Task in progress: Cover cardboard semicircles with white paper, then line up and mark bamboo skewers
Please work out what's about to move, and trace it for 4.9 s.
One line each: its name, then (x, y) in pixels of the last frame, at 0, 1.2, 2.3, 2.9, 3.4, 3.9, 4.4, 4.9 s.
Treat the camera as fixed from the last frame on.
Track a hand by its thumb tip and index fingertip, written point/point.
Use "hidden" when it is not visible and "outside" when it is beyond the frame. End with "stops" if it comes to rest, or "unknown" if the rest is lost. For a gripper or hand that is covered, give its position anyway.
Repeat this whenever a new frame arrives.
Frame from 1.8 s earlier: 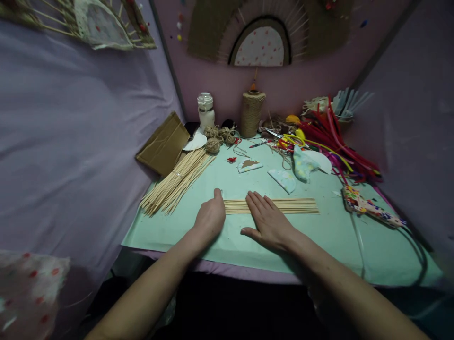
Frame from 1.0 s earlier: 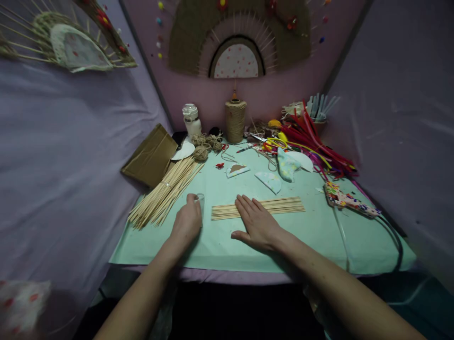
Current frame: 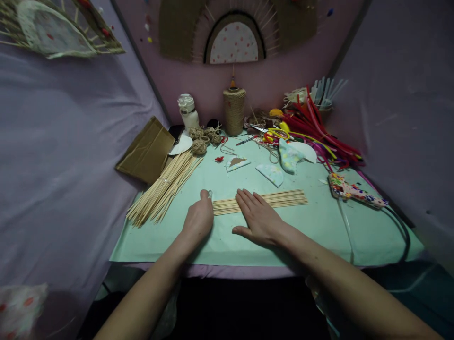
clear plastic protractor: (210, 195) (188, 195) stops
red and silver pen: (245, 141) (245, 141) (245, 141) (245, 141) (245, 141) (245, 141) (257, 155) (275, 177)
left hand: (209, 198)/(208, 199) (254, 226)/(236, 192) (263, 220)/(241, 188) (268, 221)/(245, 192) stops
right hand: (232, 229)/(235, 195) (241, 225)/(236, 196) (255, 221)/(257, 192) (257, 221)/(256, 193) (260, 217)/(258, 190) (247, 147)/(247, 142) (238, 145)/(238, 140) (278, 178)/(273, 174)

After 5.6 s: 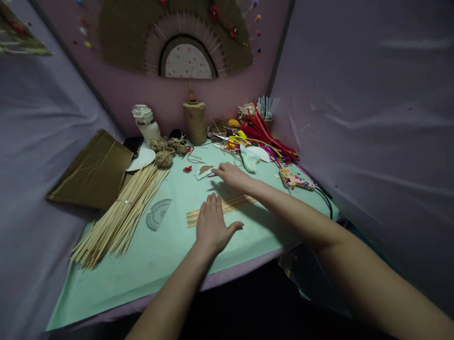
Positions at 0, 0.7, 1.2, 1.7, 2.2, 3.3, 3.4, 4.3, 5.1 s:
clear plastic protractor: (157, 213) (157, 213) (157, 213) (157, 213) (157, 213) (157, 213) (161, 210) (179, 193) (229, 205)
right hand: (222, 176)/(214, 172) (245, 222)/(238, 193) (245, 223)/(239, 194) (244, 222)/(238, 194) (245, 222)/(238, 195) (240, 221)/(232, 196) stops

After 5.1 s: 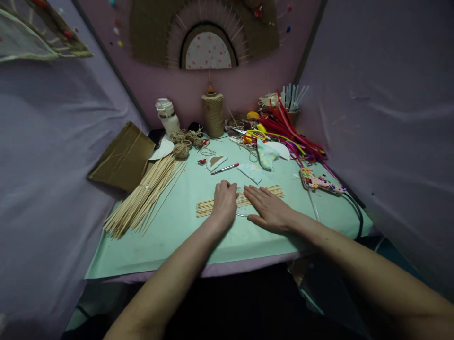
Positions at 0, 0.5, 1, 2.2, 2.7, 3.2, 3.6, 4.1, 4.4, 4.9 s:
left hand: (235, 192)/(238, 189) (247, 207)/(242, 190) (247, 207)/(242, 190) (241, 205)/(242, 195) stops
right hand: (248, 217)/(243, 192) (248, 217)/(243, 191) (247, 218)/(243, 192) (247, 217)/(243, 192) (248, 217)/(244, 193) (249, 217)/(242, 193) (249, 218)/(242, 192) (248, 217)/(242, 192) (248, 217)/(243, 191) (246, 167)/(240, 163)

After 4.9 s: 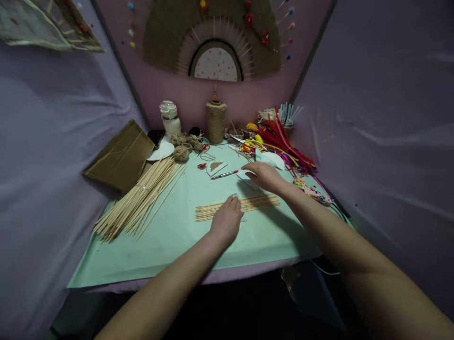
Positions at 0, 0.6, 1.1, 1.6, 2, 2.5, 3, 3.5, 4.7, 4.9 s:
red and silver pen: (225, 175) (229, 161) (302, 187) (268, 201) (265, 204) (264, 205) (264, 204) (264, 205) (294, 189) (296, 188)
right hand: (247, 173)/(241, 170) (236, 168)/(228, 161) (294, 185)/(292, 174) (259, 212)/(255, 192) (255, 218)/(252, 193) (254, 220)/(251, 194) (253, 220)/(251, 193) (253, 220)/(252, 193) (284, 185)/(282, 184) (287, 184)/(284, 182)

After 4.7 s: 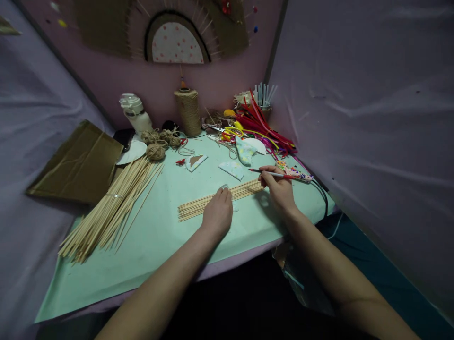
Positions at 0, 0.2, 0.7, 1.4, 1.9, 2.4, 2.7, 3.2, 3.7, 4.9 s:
red and silver pen: (272, 174) (274, 172) (247, 185) (246, 187) (246, 187) (245, 187) (246, 189) (251, 202) (251, 196) (252, 204)
right hand: (262, 171)/(261, 171) (264, 170)/(263, 168) (240, 184)/(238, 187) (241, 185)/(236, 187) (241, 186)/(236, 188) (241, 186)/(236, 188) (241, 187)/(236, 190) (245, 201)/(239, 201) (246, 195)/(240, 194) (246, 203)/(240, 201)

